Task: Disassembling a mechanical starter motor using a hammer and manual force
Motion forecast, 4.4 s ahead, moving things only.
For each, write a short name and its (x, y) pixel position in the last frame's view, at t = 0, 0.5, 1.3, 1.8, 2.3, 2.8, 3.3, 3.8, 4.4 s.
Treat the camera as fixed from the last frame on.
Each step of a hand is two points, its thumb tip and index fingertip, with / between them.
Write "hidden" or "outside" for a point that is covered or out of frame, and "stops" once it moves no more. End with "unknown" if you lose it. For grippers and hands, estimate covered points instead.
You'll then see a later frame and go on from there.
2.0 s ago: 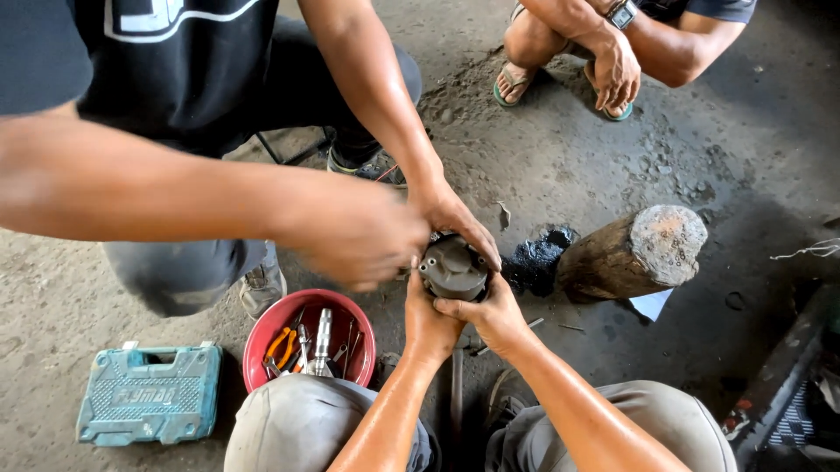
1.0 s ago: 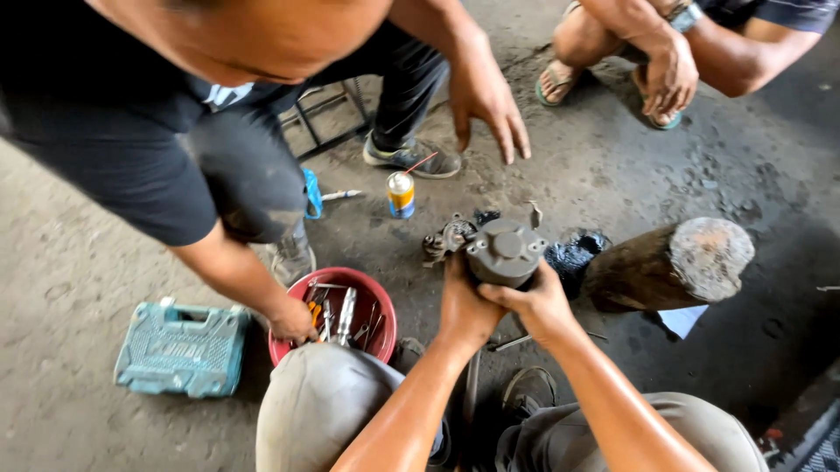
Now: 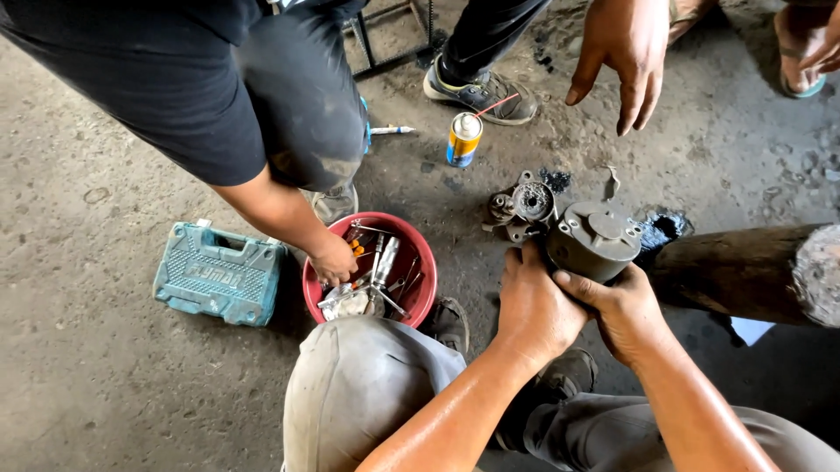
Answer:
dark cylindrical starter motor: (595, 244) (591, 239) (573, 221) (566, 230) (569, 224) (561, 221) stops
left hand: (573, 283)/(545, 255) (568, 282)/(538, 234) (562, 276)/(530, 233) (582, 285)/(542, 230) unknown
right hand: (556, 280)/(573, 255) (549, 287)/(570, 247) (541, 269)/(555, 231) (529, 278)/(557, 235) (525, 272)/(558, 225) (524, 268)/(552, 223) (517, 265)/(547, 229) (516, 267)/(538, 228) (519, 263)/(545, 212)

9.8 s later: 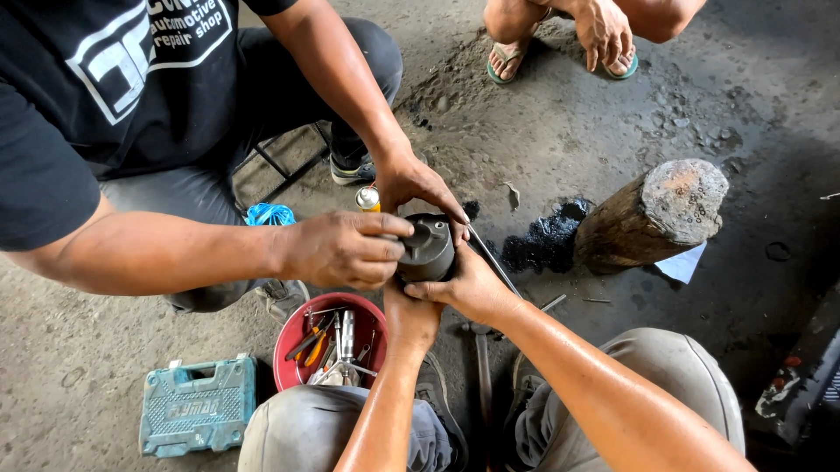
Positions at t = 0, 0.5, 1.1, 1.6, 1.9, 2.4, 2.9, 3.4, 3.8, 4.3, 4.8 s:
dark cylindrical starter motor: (425, 249) (423, 249) (425, 242) (415, 242) (425, 248) (426, 269) (425, 274) (420, 286) stops
right hand: (399, 295)/(422, 253) (399, 294)/(421, 248) (407, 291)/(410, 254) (407, 288)/(426, 235) (419, 296)/(432, 239) (411, 325)/(414, 234) (404, 335)/(424, 222) (408, 336)/(423, 242) (408, 332)/(424, 241) (408, 335)/(423, 242) (411, 340)/(425, 244)

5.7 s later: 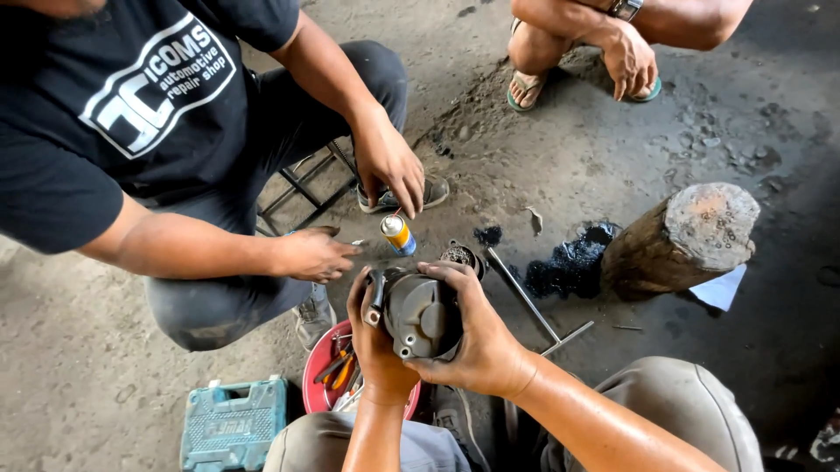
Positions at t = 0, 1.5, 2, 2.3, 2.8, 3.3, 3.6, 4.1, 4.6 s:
dark cylindrical starter motor: (420, 315) (445, 297) (473, 299) (466, 301) (465, 307) (468, 316) stops
left hand: (425, 315)/(386, 278) (472, 341)/(442, 301) (512, 342)/(473, 301) (506, 347)/(470, 306) (500, 352)/(470, 310) (498, 364)/(465, 318) stops
right hand: (414, 365)/(426, 266) (433, 318)/(454, 264) (455, 294)/(481, 265) (453, 306)/(461, 267) (448, 307)/(451, 272) (450, 317)/(450, 281) (453, 308)/(456, 280) stops

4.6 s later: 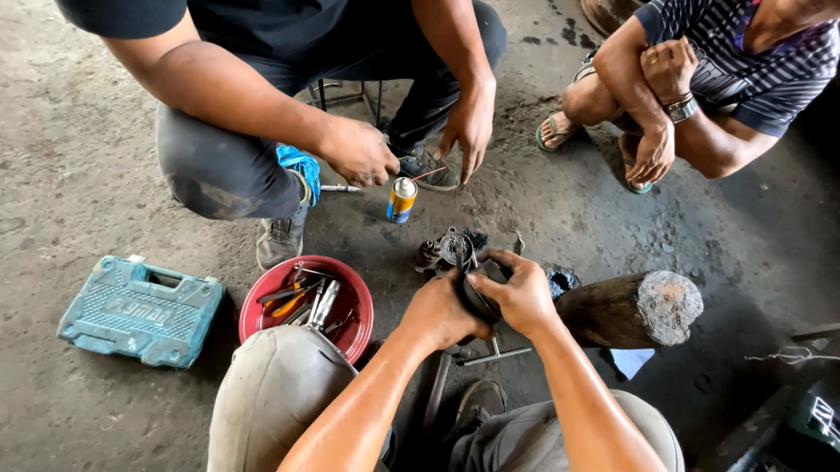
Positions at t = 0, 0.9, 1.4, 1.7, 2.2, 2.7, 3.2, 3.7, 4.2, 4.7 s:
dark cylindrical starter motor: (480, 295) (483, 287) (478, 277) (471, 265) (465, 268) (486, 291) (490, 278) (482, 285) (486, 288) (494, 287)
left hand: (497, 340)/(466, 296) (500, 338)/(464, 298) (494, 293)/(476, 282) (477, 272)/(480, 262) (485, 287)/(469, 258) (506, 328)/(491, 290) (513, 314)/(477, 268) (507, 328)/(470, 287) (507, 329)/(472, 294) (515, 329)/(482, 295)
right hand: (465, 281)/(474, 261) (474, 271)/(479, 258) (530, 261)/(527, 258) (491, 365)/(479, 331) (516, 320)/(507, 304) (480, 274)/(488, 250) (476, 259)/(489, 246) (471, 272)/(480, 253) (472, 275)/(484, 254) (478, 266)/(487, 254)

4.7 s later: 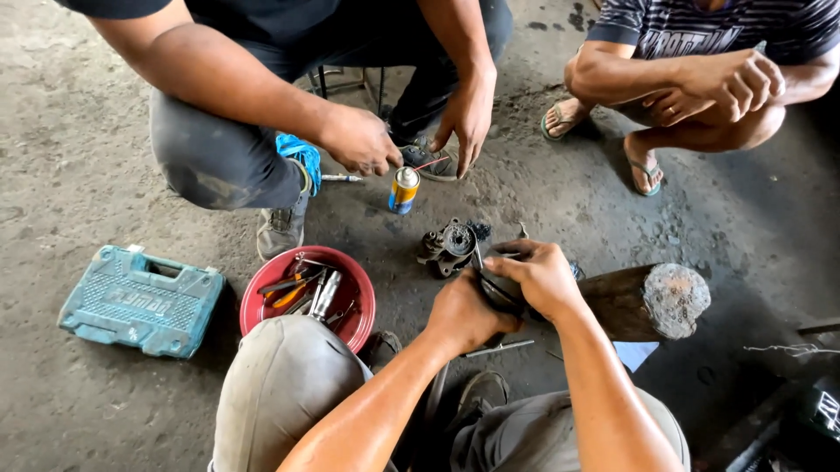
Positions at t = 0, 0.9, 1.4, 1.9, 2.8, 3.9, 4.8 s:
dark cylindrical starter motor: (501, 285) (498, 282) (503, 288) (501, 288) (489, 285) (452, 203) (449, 206)
left hand: (523, 328)/(488, 292) (519, 328)/(486, 294) (521, 329)/(485, 299) (522, 326)/(492, 301) (468, 255)/(491, 264) (411, 172)/(442, 164) (420, 180)/(444, 180)
right hand: (486, 262)/(494, 250) (483, 266)/(490, 251) (487, 263)/(491, 254) (486, 263)/(490, 256) (503, 269)/(518, 217) (508, 322)/(514, 308) (427, 384)/(437, 396)

